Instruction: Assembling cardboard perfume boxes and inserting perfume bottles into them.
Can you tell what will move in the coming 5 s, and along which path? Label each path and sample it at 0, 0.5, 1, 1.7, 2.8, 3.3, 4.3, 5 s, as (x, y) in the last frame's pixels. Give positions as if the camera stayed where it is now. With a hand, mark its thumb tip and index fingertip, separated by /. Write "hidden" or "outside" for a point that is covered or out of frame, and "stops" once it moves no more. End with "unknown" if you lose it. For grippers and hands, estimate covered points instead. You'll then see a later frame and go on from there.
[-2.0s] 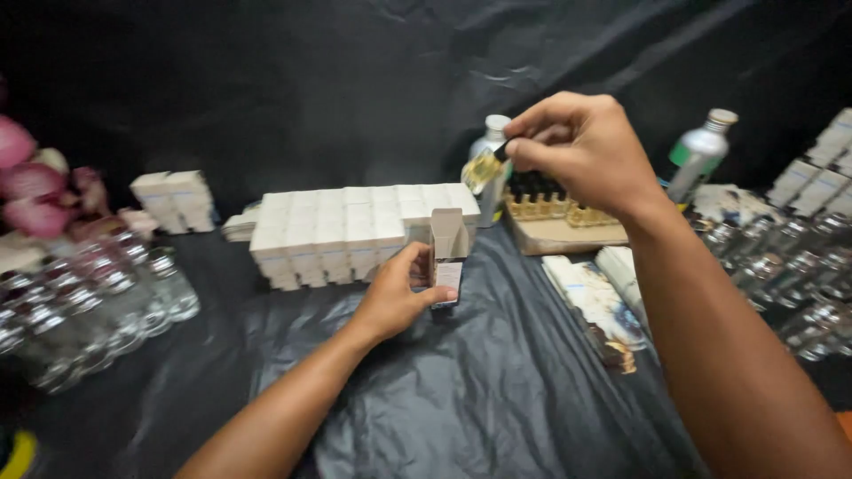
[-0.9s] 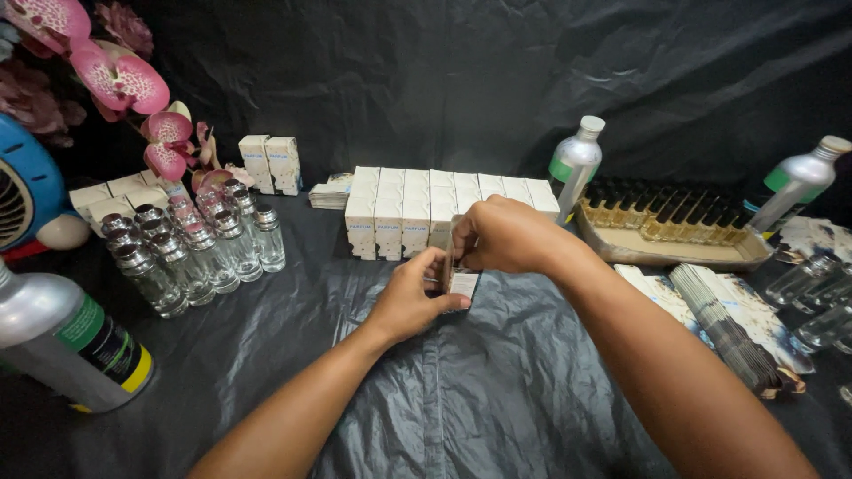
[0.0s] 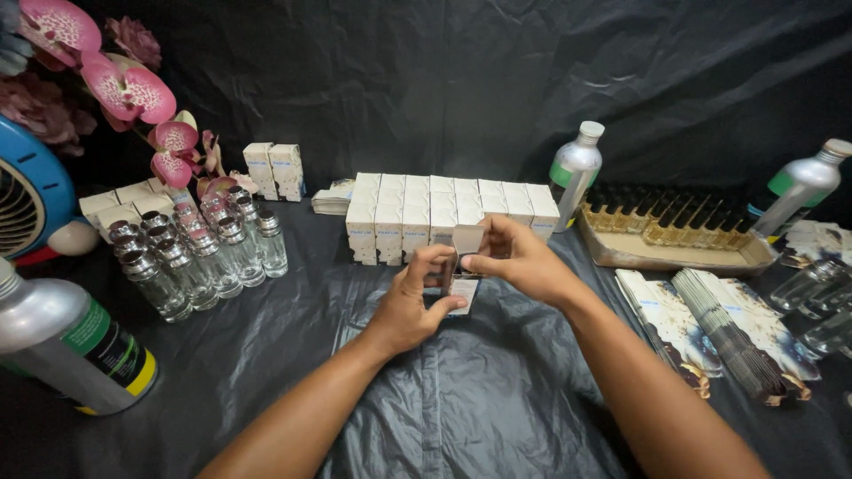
left hand: (467, 299)/(451, 248) (466, 298)/(450, 246) (465, 302)/(468, 259) stops
right hand: (462, 265)/(471, 248) (457, 261)/(487, 249) (471, 252)/(481, 219) (452, 229)/(449, 229) stops

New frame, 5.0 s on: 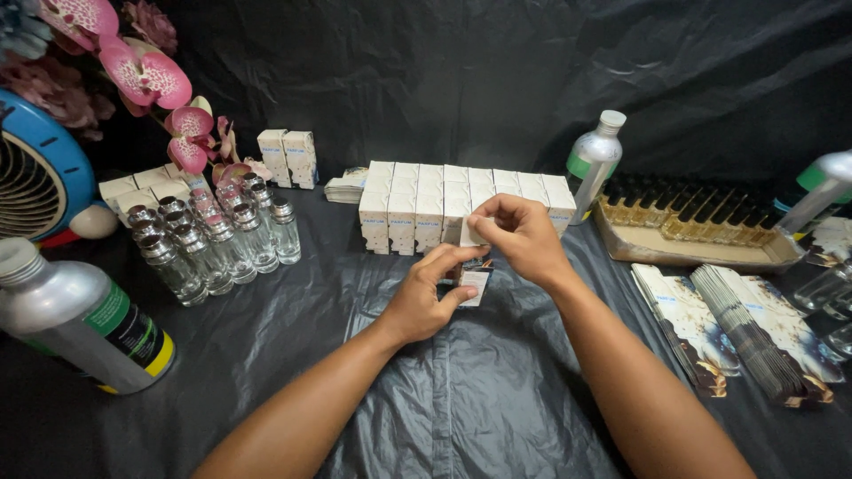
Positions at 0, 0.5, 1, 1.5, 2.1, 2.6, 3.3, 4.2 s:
printed cardboard perfume box: (473, 279) (473, 280) (473, 277) (470, 279) (473, 276) (478, 277) (521, 234) (514, 232)
left hand: (478, 290)/(485, 251) (479, 289)/(484, 252) (477, 288)/(484, 250) (478, 288)/(452, 251) (470, 282)/(455, 250) (483, 291)/(463, 252) (479, 258)/(483, 236) (498, 231)/(496, 210)
right hand: (471, 220)/(466, 217) (466, 220)/(466, 217) (483, 235)/(478, 218) (479, 261)/(479, 252) (484, 286)/(464, 260) (493, 287)/(476, 250) (527, 240)/(528, 218) (509, 246)/(509, 212)

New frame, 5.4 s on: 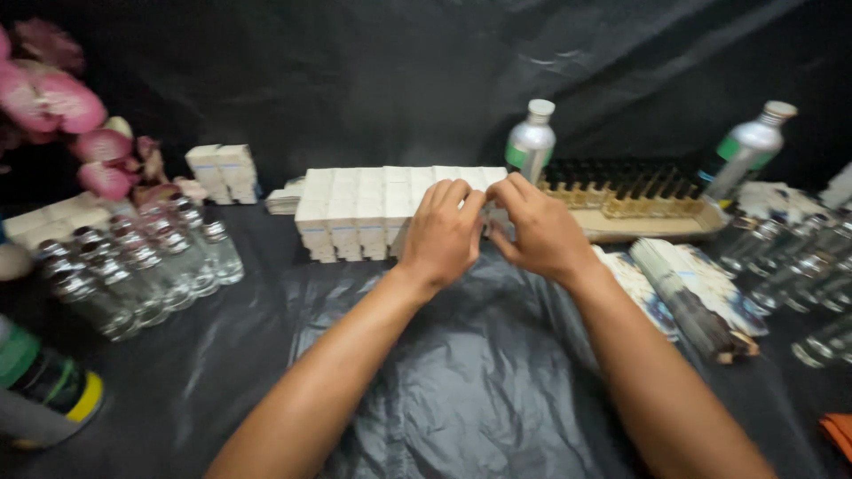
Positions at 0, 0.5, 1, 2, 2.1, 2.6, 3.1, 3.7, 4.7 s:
printed cardboard perfume box: (490, 226) (472, 230) stops
printed cardboard perfume box: (638, 293) (636, 301) (644, 305) (443, 234) (426, 231) (398, 228) (398, 233) (397, 233) (411, 260)
left hand: (480, 223)/(478, 207) (598, 286)/(596, 280) (614, 286)/(613, 284) (468, 223)/(459, 193) (457, 225)/(441, 195) (418, 207)/(414, 192) (420, 215)/(415, 192) (416, 215)/(412, 193) (391, 188)/(361, 160)
right hand: (491, 228)/(489, 200) (619, 286)/(639, 275) (630, 289)/(647, 278) (459, 236)/(462, 178) (449, 229)/(453, 160) (430, 238)/(435, 200) (433, 218)/(443, 184) (431, 233)/(436, 193) (436, 246)/(434, 190)

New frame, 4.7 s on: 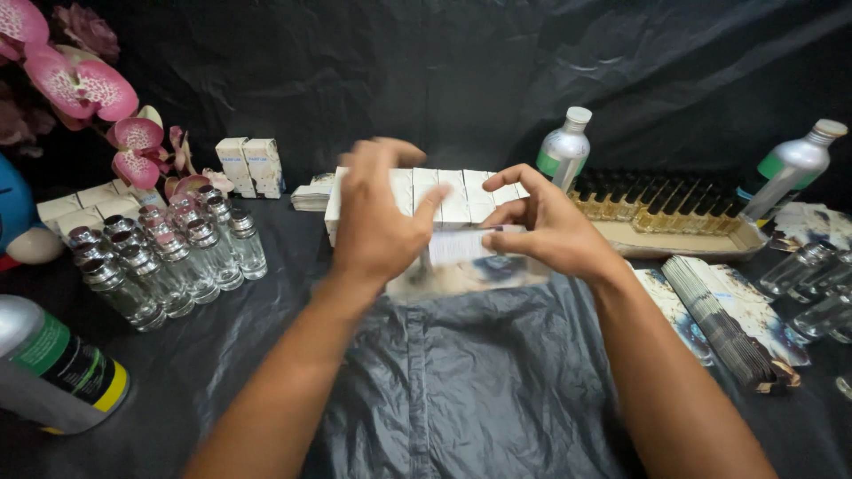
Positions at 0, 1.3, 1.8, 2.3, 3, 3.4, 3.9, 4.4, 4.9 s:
printed cardboard perfume box: (466, 261) (448, 241) (445, 240) (442, 238) (442, 238) (454, 244) (475, 268) (482, 277) (485, 278)
left hand: (447, 186)/(418, 155) (461, 198)/(456, 218) (453, 196)/(451, 220) (447, 196)/(446, 219) (452, 198)/(447, 216) (461, 235)/(454, 207) (489, 266)/(474, 225) (496, 280)/(482, 236) (498, 282)/(483, 239)
right hand: (483, 247)/(484, 190) (470, 218)/(475, 220) (464, 249)/(472, 248) (461, 270)/(469, 264) (466, 240)/(466, 235) (472, 228)/(467, 225) (524, 158)/(493, 187) (481, 199)/(481, 203) (486, 209)/(482, 204)

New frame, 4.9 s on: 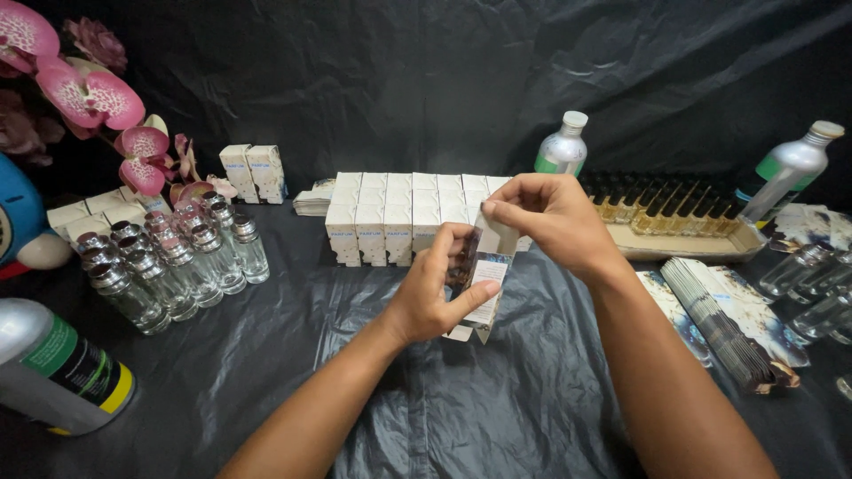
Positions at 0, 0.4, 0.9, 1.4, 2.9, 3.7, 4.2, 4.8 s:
left hand: (496, 283)/(481, 241) (494, 280)/(480, 239) (494, 283)/(481, 240) (493, 283)/(481, 239) (495, 283)/(483, 241) (498, 286)/(485, 236) (490, 274)/(469, 207) (490, 271)/(475, 224)
right hand: (484, 212)/(480, 207) (497, 210)/(486, 203) (492, 211)/(484, 203) (497, 211)/(485, 204) (497, 209)/(484, 205) (498, 202)/(492, 199) (494, 221)/(488, 202) (489, 207)/(483, 202)

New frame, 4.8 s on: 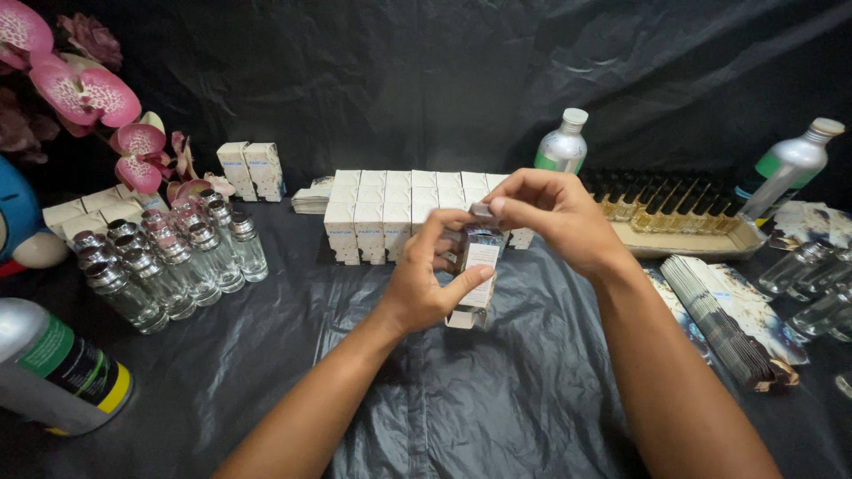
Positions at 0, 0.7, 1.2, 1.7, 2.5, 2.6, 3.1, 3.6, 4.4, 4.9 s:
printed cardboard perfume box: (477, 269) (473, 266) (464, 247) (485, 259) (583, 264) (583, 264) (593, 261) (553, 276) (445, 281) (441, 287)
small yellow perfume bottle with black cap: hidden hidden hidden hidden (650, 218) (650, 218) (645, 217) (626, 164) (444, 257) hidden
left hand: (489, 269)/(474, 221) (485, 265)/(462, 215) (447, 230)/(413, 207) (482, 295)/(477, 248) (588, 280)/(575, 246) (590, 279)/(578, 246) (599, 273)/(589, 240) (560, 290)/(553, 257) (453, 296)/(439, 258) (453, 301)/(439, 262)
right hand: (488, 204)/(482, 199) (478, 233)/(479, 224) (482, 265)/(474, 202) (495, 269)/(494, 181) (658, 201)/(655, 194) (666, 206)/(658, 193) (654, 212)/(650, 205) (639, 143)/(643, 138) (440, 259)/(440, 250) (443, 262)/(438, 261)

